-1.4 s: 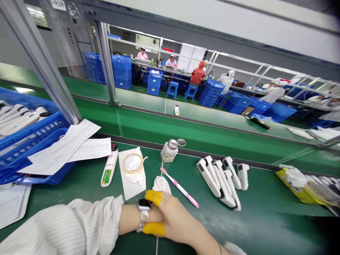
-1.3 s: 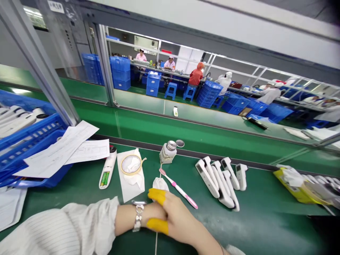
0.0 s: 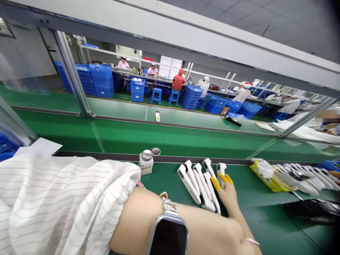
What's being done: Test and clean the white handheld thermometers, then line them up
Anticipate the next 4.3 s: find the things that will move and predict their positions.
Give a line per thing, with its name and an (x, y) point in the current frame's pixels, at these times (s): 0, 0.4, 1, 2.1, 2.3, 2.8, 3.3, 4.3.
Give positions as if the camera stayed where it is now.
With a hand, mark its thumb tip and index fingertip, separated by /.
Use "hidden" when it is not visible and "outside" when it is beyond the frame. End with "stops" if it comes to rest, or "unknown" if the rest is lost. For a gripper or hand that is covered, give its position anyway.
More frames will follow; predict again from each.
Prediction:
white handheld thermometer: (210, 172) (210, 172) (223, 173) (107, 208) (106, 207) (109, 201) (108, 205) (105, 207)
white handheld thermometer: (222, 174) (222, 174) (229, 176) (119, 200) (114, 196) (124, 193) hidden hidden
right hand: (213, 179)/(216, 175) (213, 180)/(217, 176) (224, 182)/(224, 183) (128, 228)/(128, 215) (123, 228)/(123, 215) (132, 219)/(130, 210) (133, 216)/(134, 204) (115, 244)/(115, 223)

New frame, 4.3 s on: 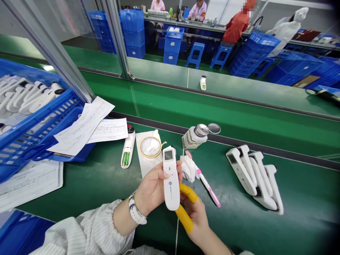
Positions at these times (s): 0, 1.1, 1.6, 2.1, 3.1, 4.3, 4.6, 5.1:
white handheld thermometer: (171, 178) (170, 180) (171, 180) (169, 180) (163, 174) (162, 173) (160, 170) (160, 170)
white cleaning cloth: (188, 168) (188, 168) (188, 168) (188, 166) (184, 179) (204, 135) (160, 211) (159, 203)
left hand: (170, 177)/(180, 161) (169, 179)/(180, 163) (171, 180)/(178, 162) (170, 181)/(176, 163) (158, 156)/(174, 164) (158, 156)/(173, 162) (155, 154)/(170, 161) (153, 155)/(168, 162)
right hand: (173, 205)/(172, 190) (175, 208)/(175, 193) (202, 190)/(203, 177) (190, 177)/(193, 166) (200, 166)/(198, 162) (203, 136)/(201, 132) (170, 203)/(161, 199) (164, 200)/(156, 201)

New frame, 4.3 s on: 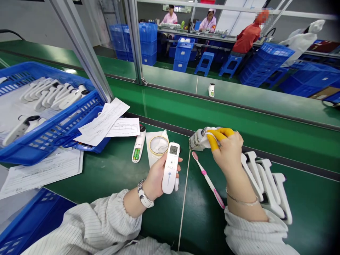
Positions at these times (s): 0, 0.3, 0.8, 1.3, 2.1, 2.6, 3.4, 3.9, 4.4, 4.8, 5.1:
white handheld thermometer: (171, 168) (168, 165) (168, 165) (168, 166) (170, 165) (167, 164) (170, 162) (174, 162) (170, 158) (160, 157) (164, 160)
white handheld thermometer: (176, 183) (176, 183) (176, 183) (176, 183) (176, 183) (176, 183) (176, 183) (176, 183) (176, 183) (175, 167) (184, 160)
white cleaning cloth: (211, 136) (171, 192) (169, 190) (168, 190) (166, 188) (178, 184) (163, 187) (190, 170) (167, 205) (177, 195) (189, 185)
left hand: (167, 152)/(181, 159) (165, 151)/(178, 157) (163, 152)/(176, 159) (164, 152)/(177, 159) (164, 152)/(177, 159) (162, 150)/(178, 153) (168, 152)/(178, 155) (172, 155)/(182, 151) (164, 149)/(175, 151) (163, 148)/(168, 148) (163, 150)/(171, 144)
right hand: (210, 137)/(208, 134) (179, 191)/(170, 187) (172, 191)/(164, 191) (172, 193)/(164, 192) (171, 175)/(167, 173) (186, 185)/(182, 181) (167, 183)/(161, 182) (201, 166)/(200, 161) (174, 206)/(168, 207) (173, 171)/(177, 169) (185, 165)/(184, 150)

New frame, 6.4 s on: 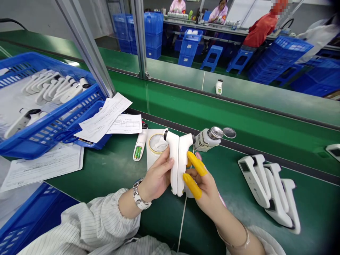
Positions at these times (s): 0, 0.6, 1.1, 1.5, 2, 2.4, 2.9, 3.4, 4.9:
white handheld thermometer: (173, 161) (177, 163) (182, 174) (185, 178) (180, 175) (180, 176) (184, 175) (185, 170) (238, 205)
white handheld thermometer: (183, 164) (186, 165) (194, 177) (202, 181) (196, 178) (194, 184) (200, 180) (201, 175) (240, 240)
left hand: (175, 158)/(177, 144) (179, 160)/(183, 149) (188, 175)/(194, 166) (194, 184)/(193, 167) (193, 181)/(190, 163) (192, 181)/(193, 166) (190, 176)/(188, 155) (187, 171)/(185, 152) unknown
right hand: (183, 176)/(184, 158) (186, 175)/(187, 157) (207, 163)/(207, 147) (204, 160)/(205, 146) (203, 157)/(199, 147) (204, 161)/(195, 150) (210, 157)/(202, 145) (206, 159)/(201, 148) (250, 214)/(227, 200)

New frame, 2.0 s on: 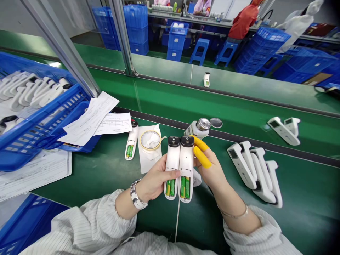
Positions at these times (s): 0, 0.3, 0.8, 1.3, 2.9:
white handheld thermometer: (172, 168) (171, 169) (175, 168) (176, 163) (227, 190)
white handheld thermometer: (186, 169) (184, 175) (191, 170) (191, 166) (231, 221)
left hand: (183, 173)/(181, 156) (182, 173)/(183, 158) (181, 168)/(178, 148) (178, 164)/(176, 146) unknown
right hand: (193, 148)/(189, 139) (193, 152)/(184, 142) (199, 147)/(191, 137) (195, 150)/(190, 140) (238, 196)/(218, 186)

